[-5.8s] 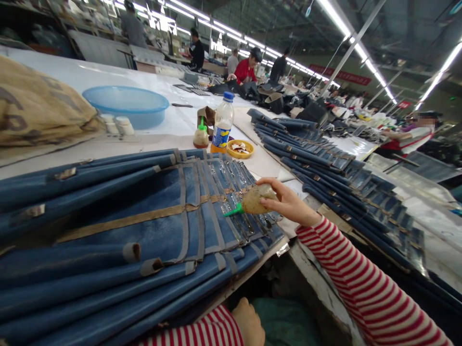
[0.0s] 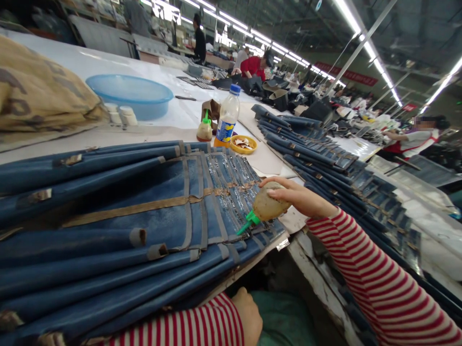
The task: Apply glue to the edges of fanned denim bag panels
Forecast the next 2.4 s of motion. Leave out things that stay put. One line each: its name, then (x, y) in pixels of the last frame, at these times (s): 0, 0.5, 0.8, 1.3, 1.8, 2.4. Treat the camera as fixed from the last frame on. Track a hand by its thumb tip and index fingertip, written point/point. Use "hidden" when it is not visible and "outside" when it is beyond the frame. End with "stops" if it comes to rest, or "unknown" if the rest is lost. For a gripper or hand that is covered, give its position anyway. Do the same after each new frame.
glue squeeze bottle with green nozzle: (268, 204) (265, 200) (263, 205) (251, 198) (247, 192) (245, 182)
left hand: (253, 329)/(250, 329) (253, 329)/(250, 330) (250, 326)/(251, 332) (250, 327)/(249, 333) (250, 328)/(248, 333) (267, 333)/(267, 316)
right hand: (267, 191)/(259, 187) (269, 192)/(262, 184) (268, 199)/(260, 186) (254, 195)/(251, 182) (250, 193)/(247, 176) (248, 186)/(247, 168)

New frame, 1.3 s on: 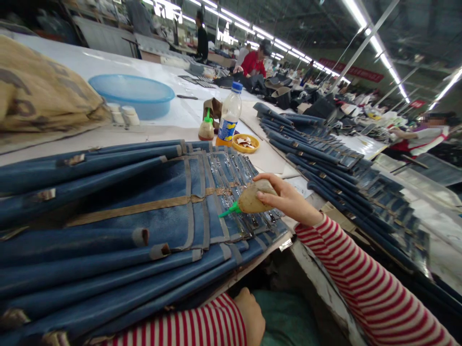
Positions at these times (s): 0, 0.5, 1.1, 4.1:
glue squeeze bottle with green nozzle: (254, 198) (249, 192) (248, 182) (299, 192)
left hand: (252, 327)/(252, 332) (253, 328)/(251, 333) (270, 333)/(270, 316) (265, 307)/(277, 277)
right hand: (257, 195)/(254, 181) (252, 193)/(250, 176) (251, 185)/(250, 167) (308, 185)/(300, 184)

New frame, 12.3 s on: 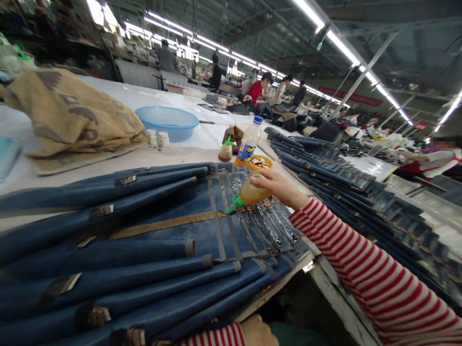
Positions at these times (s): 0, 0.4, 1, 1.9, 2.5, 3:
glue squeeze bottle with green nozzle: (254, 190) (255, 194) (263, 213) (268, 220) stops
right hand: (250, 178)/(247, 180) (254, 184)/(250, 180) (259, 200)/(255, 199) (268, 206)/(259, 203) (264, 210)/(257, 199) (265, 210)/(257, 200)

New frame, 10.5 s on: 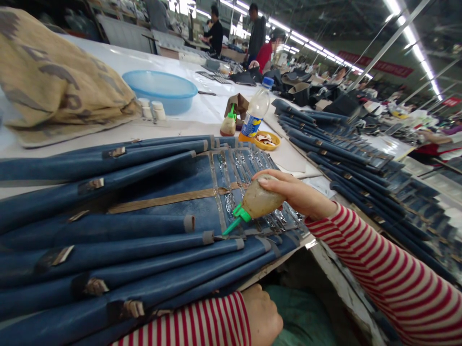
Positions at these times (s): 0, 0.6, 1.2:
glue squeeze bottle with green nozzle: (261, 198) (252, 196) (247, 180)
right hand: (259, 182)/(251, 183) (251, 185)/(246, 178) (248, 185)/(245, 164)

